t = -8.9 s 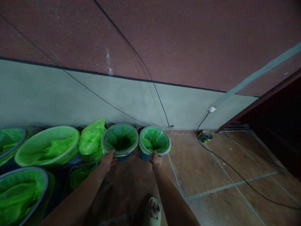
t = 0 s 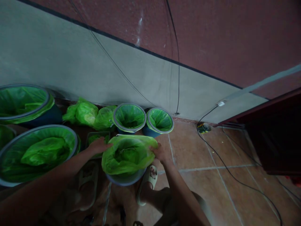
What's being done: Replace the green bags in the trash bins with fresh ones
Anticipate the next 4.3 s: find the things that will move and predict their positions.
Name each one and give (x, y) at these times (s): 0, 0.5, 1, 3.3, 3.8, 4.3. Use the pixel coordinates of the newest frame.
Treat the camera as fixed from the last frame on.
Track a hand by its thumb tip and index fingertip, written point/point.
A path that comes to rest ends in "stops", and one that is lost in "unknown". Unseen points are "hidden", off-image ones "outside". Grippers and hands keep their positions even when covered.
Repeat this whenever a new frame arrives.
green drawstring trash bag: (128, 155) (128, 155) (129, 157) (135, 157) (135, 157) (125, 151)
left hand: (113, 145)/(108, 144) (111, 147)/(111, 149) (112, 146)/(111, 150) (122, 142)/(114, 136) (112, 149)/(111, 150) (88, 139)/(90, 140)

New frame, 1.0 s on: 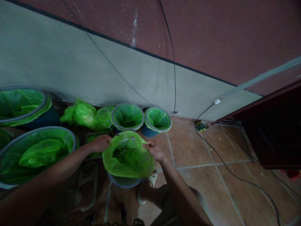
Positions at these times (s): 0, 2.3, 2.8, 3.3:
green drawstring trash bag: (128, 156) (134, 156) (133, 156) (124, 151)
left hand: (111, 146)/(110, 149) (120, 142)/(113, 136) (111, 149)/(110, 150) (86, 140)/(88, 141)
right hand: (142, 144)/(143, 148) (144, 150)/(145, 145) (154, 139)/(152, 142) (161, 141)/(157, 139)

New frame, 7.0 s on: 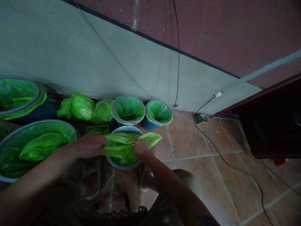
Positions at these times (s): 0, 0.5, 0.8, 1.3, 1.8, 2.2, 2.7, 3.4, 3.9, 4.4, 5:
green drawstring trash bag: (125, 147) (123, 147) (123, 147) (124, 146) (128, 150) (129, 148) (131, 149) (127, 148) (127, 150) (128, 148) (127, 145)
left hand: (105, 150)/(103, 151) (106, 146)/(102, 149) (105, 144)/(100, 148) (115, 134)/(116, 133) (141, 137)/(145, 129) (143, 129)/(144, 133) unknown
right hand: (135, 147)/(134, 140) (131, 142)/(130, 142) (130, 139)/(127, 138) (136, 130)/(135, 129) (152, 113)/(150, 113) (160, 113)/(154, 114) (158, 111)/(151, 112) (137, 138)/(138, 145) (137, 132)/(136, 132) (139, 129)/(137, 130) (153, 128)/(151, 132)

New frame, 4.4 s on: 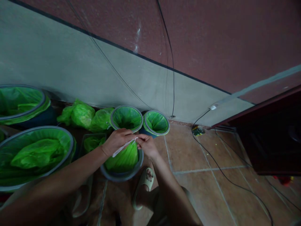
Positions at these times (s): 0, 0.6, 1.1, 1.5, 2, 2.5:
right hand: (134, 139)/(133, 139) (148, 138)/(147, 142) unknown

